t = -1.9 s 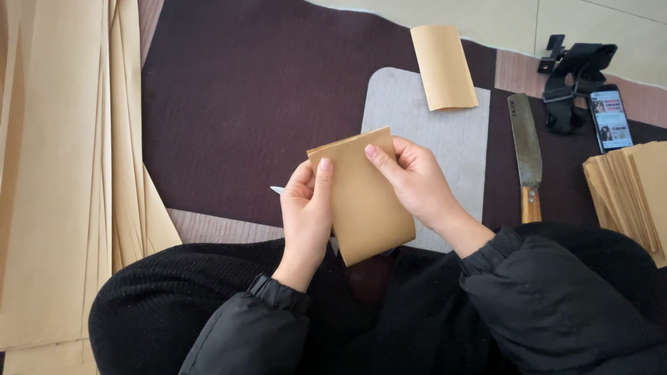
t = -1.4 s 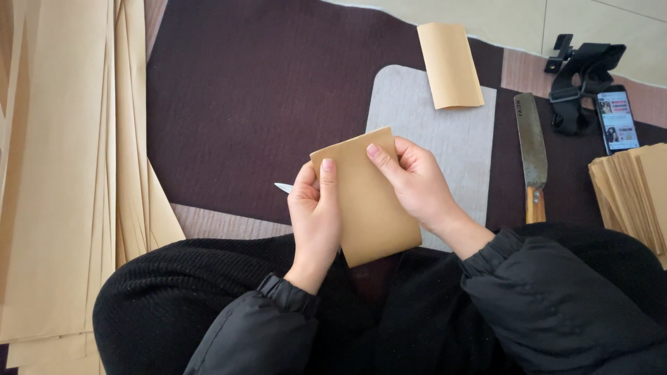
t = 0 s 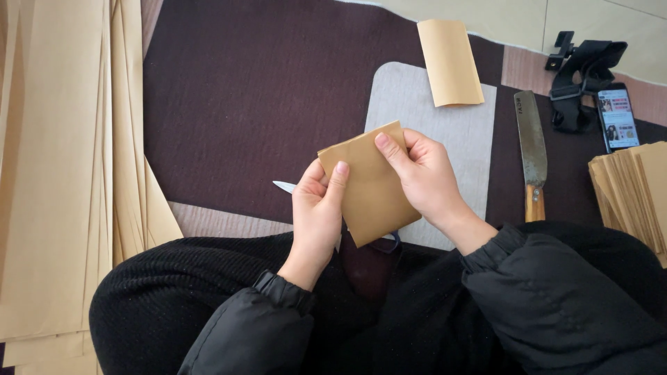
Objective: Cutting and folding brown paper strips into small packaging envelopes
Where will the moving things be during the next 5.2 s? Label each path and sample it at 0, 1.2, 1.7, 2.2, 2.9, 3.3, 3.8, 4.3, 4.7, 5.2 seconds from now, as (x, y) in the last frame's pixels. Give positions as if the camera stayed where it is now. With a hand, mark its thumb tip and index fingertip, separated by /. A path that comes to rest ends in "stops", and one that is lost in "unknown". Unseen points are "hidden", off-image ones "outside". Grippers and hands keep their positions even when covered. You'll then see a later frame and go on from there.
short folded brown paper: (370, 185) (380, 161) (346, 144) (344, 207) (365, 188) (298, 173) (245, 148) (223, 135) (201, 136) (207, 138)
large navy-handled scissors: (286, 187) (286, 187) (286, 187) (286, 187) (286, 187) (286, 187) (344, 210) (300, 200) (290, 223) (291, 222)
left hand: (341, 166)/(345, 155) (332, 182)/(325, 191) (264, 128)/(275, 138) (337, 164)/(326, 168) (324, 148)/(324, 144) (254, 130)/(271, 128) (188, 98)/(212, 96) (151, 94)/(180, 86) (131, 101)/(166, 87) (142, 98)/(175, 85)
right hand: (380, 136)/(379, 160) (437, 97)/(426, 107) (423, 108)/(410, 118) (368, 143)/(369, 129) (399, 123)/(394, 137) (368, 196)/(367, 186) (368, 220)/(372, 204) (381, 218)/(343, 211) (361, 243)/(335, 257) (357, 240)/(334, 256)

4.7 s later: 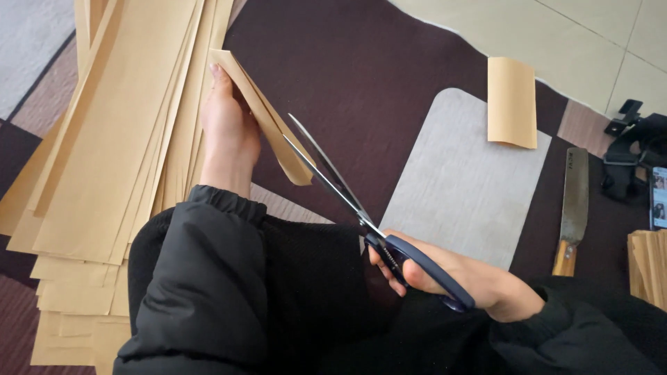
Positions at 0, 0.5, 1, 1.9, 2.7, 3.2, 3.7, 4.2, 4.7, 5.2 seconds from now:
short folded brown paper: (263, 117) (269, 119) (294, 118) (338, 132) (339, 129) (346, 126) (344, 142) (450, 78) (520, 100) (512, 98)
large navy-handled scissors: (366, 223) (350, 226) (370, 217) (383, 194) (381, 191) (415, 169) (410, 161) stops
left hand: (211, 68)/(242, 62) (222, 68)/(252, 62) (255, 65)/(277, 68) (306, 80)/(326, 90) (311, 83)/(328, 92) (304, 80)/(323, 89) (297, 100)/(314, 108) (312, 109)/(322, 112) (343, 120)/(338, 117) (341, 122)/(334, 115)
right hand: (415, 259)/(371, 265) (411, 255)/(369, 265) (424, 250)/(369, 251) (434, 227)/(376, 229) (417, 221)/(380, 244) (409, 197)/(411, 207) (395, 184)/(402, 159) (473, 129)/(470, 137) (530, 131)/(536, 137) (535, 128)/(551, 141)

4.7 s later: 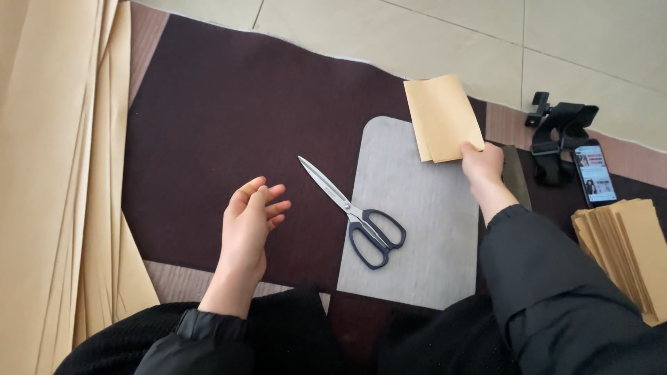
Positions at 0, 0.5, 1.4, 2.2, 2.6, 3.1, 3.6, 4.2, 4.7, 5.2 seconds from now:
short folded brown paper: (445, 118) (437, 117) (431, 136) stops
long brown paper strip: hidden hidden (36, 181) (21, 176) (134, 186) (326, 291) (306, 216) (306, 205) (353, 247) (329, 241)
left hand: (261, 189)/(260, 182) (262, 189)/(257, 180) (8, 316)/outside outside (159, 244)/(172, 254) outside (237, 210)/(249, 209) (307, 217)/(288, 225) (330, 255)/(334, 261) (289, 223)/(290, 225)
right hand: (462, 144)/(469, 148) (464, 141)/(484, 149) (396, 219)/(392, 211) (383, 230)/(380, 221) (368, 236)/(367, 216) (337, 262)/(330, 265) (343, 241)/(350, 230) (338, 243)/(355, 229) (375, 195)/(370, 207) (351, 221)/(346, 219)

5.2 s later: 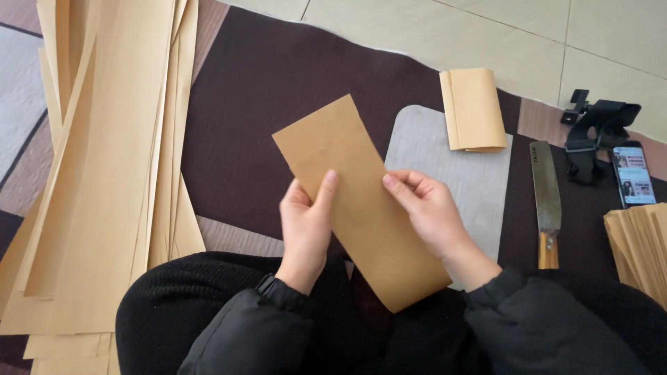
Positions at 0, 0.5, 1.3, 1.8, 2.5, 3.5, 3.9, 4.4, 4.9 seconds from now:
long brown paper strip: (362, 203) (374, 213) (380, 211) (382, 213) (385, 217) (490, 195) (496, 176) (453, 156) (441, 155)
left hand: (334, 174)/(333, 178) (346, 183)/(351, 191) (360, 193)/(364, 198) (364, 194)/(366, 201) (361, 191)/(364, 201) (377, 243)/(372, 248) (341, 219)/(337, 218) (280, 152)/(292, 151) (253, 140)/(272, 160)
right hand: (389, 179)/(383, 178) (388, 178)/(384, 189) (394, 170)/(403, 200) (396, 169)/(409, 202) (397, 168)/(405, 170) (636, 111)/(621, 108) (664, 127)/(626, 117) (631, 111)/(607, 120) (618, 112)/(591, 116)

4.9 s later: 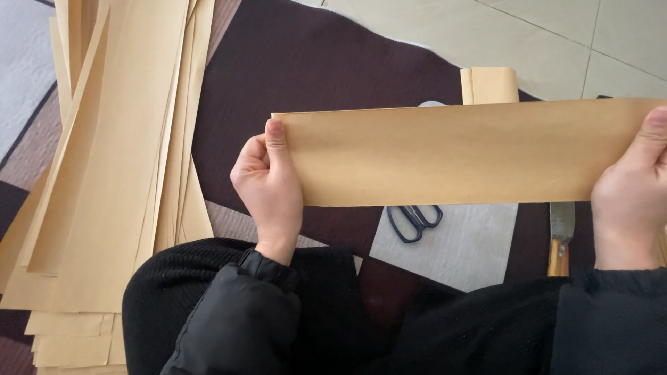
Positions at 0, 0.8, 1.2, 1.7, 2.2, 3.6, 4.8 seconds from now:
large navy-handled scissors: (411, 216) (411, 216) (411, 216) (411, 216) (411, 216) (368, 253) (370, 250)
long brown paper strip: (464, 154) (464, 154) (464, 155) (469, 131) (295, 149) (301, 151) (302, 157)
left hand: (277, 127)/(293, 149) (286, 129)/(290, 122) (286, 129)/(289, 122) (289, 128)/(312, 133) (172, 114)/(183, 109) (219, 104)/(253, 127) (224, 101)/(253, 134)
right hand: (662, 120)/(630, 122) (664, 120)/(633, 120) (666, 119)/(631, 120) (662, 120)/(630, 125) (422, 222)/(406, 233) (434, 300)/(370, 288) (433, 299)/(379, 287)

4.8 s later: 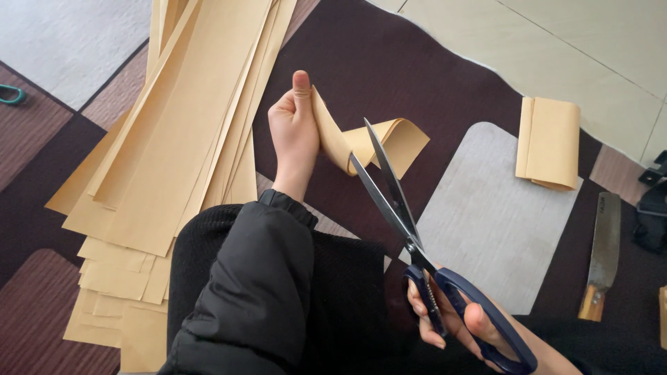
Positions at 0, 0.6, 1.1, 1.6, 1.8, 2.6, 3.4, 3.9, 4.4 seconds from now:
large navy-handled scissors: (414, 248) (419, 240) (421, 233) (419, 234) (419, 234) (416, 234) (430, 226) (457, 197) (455, 200)
long brown paper strip: (360, 146) (379, 156) (388, 160) (387, 160) (386, 160) (385, 160) (386, 161) (382, 143) (420, 190)
left hand: (301, 78)/(316, 116) (347, 101)/(350, 136) (355, 110)/(362, 145) (354, 110)/(361, 143) (353, 110)/(360, 144) (352, 110)/(359, 142) (353, 108)/(359, 141) (315, 101)/(339, 131) (396, 132)/(401, 174)
right hand: (476, 307)/(410, 289) (461, 293)/(409, 275) (471, 281)/(410, 268) (478, 275)/(415, 278) (478, 275)/(414, 280) (462, 265)/(419, 285) (453, 253)/(426, 263) (452, 235)/(471, 219) (435, 204)/(443, 197)

